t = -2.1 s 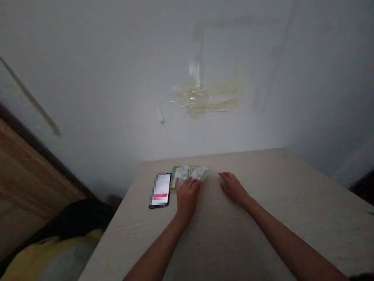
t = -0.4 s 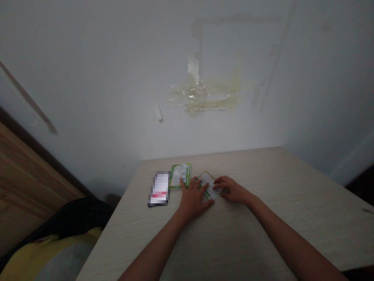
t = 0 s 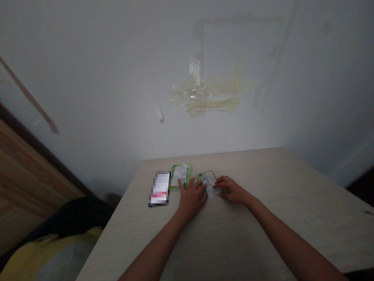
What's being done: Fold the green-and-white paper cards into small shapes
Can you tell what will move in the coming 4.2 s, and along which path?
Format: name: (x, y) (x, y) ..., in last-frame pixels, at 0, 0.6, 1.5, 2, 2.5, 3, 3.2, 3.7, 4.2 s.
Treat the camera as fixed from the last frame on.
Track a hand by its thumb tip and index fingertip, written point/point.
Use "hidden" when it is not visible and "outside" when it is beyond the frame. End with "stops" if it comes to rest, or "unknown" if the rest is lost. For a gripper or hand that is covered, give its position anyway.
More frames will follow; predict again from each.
left hand: (207, 195)/(208, 186) (209, 198)/(208, 186) (208, 190)/(206, 184) (204, 190)/(206, 183) (205, 191)/(206, 190) (206, 193)/(208, 190) (208, 196)/(211, 193) (202, 190)/(204, 189) (204, 193)/(206, 191)
right hand: (221, 196)/(213, 187) (220, 195)/(213, 188) (218, 186)/(214, 183) stops

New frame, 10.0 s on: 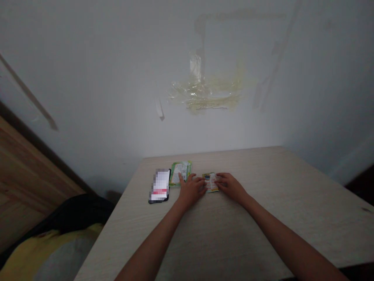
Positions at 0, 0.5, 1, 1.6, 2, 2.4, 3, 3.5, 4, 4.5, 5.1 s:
right hand: (218, 183)/(215, 182) (218, 183)/(215, 183) (218, 184)/(216, 184) (218, 182)/(216, 182) (218, 179)/(215, 177) (217, 177)/(215, 174) (218, 179)/(214, 177) (214, 182)/(211, 180) (215, 186)/(212, 188) (219, 192)/(214, 194) (217, 190)/(215, 192)

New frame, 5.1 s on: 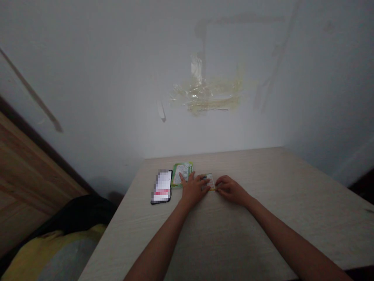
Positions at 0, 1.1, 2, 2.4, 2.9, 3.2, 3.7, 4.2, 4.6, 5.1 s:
right hand: (219, 191)/(216, 193) (217, 184)/(216, 184) (214, 176)/(214, 176) (216, 174)/(215, 173) (214, 179)/(213, 179) (214, 180)/(212, 184) (216, 186)/(215, 189) (218, 193)/(215, 195) (220, 189)/(214, 187) (219, 190)/(217, 187)

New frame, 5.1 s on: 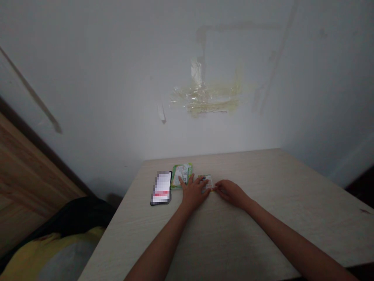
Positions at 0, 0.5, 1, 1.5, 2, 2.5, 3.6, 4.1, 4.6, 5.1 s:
right hand: (218, 191)/(216, 188) (216, 185)/(216, 184) (214, 178)/(214, 178) (215, 177)/(214, 175) (214, 178)/(215, 177) (214, 179)/(213, 178) (218, 190)/(216, 191) (219, 192)/(217, 194) (219, 192)/(216, 190) (217, 194)/(212, 185)

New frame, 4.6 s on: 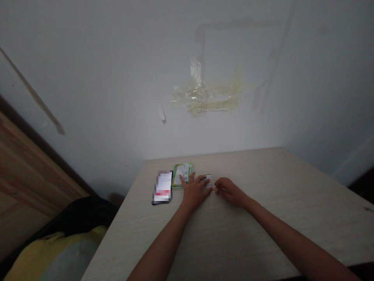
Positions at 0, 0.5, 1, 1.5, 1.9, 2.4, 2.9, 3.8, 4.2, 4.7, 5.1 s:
left hand: (212, 189)/(212, 181) (212, 188)/(211, 181) (213, 192)/(211, 184) (212, 187)/(211, 187) (212, 188)/(211, 186) (211, 189)/(201, 169) (210, 188)/(209, 182) (208, 196)/(208, 186) (207, 194)/(207, 189) (205, 190)/(205, 189) (203, 186)/(204, 182)
right hand: (220, 190)/(217, 189) (218, 193)/(213, 184) (218, 188)/(213, 184) (217, 190)/(214, 189) (217, 189)/(216, 190) (221, 185)/(217, 172) (223, 185)/(215, 178) (218, 195)/(213, 186) (217, 193)/(213, 187) (218, 189)/(216, 187) (217, 186)/(218, 183)

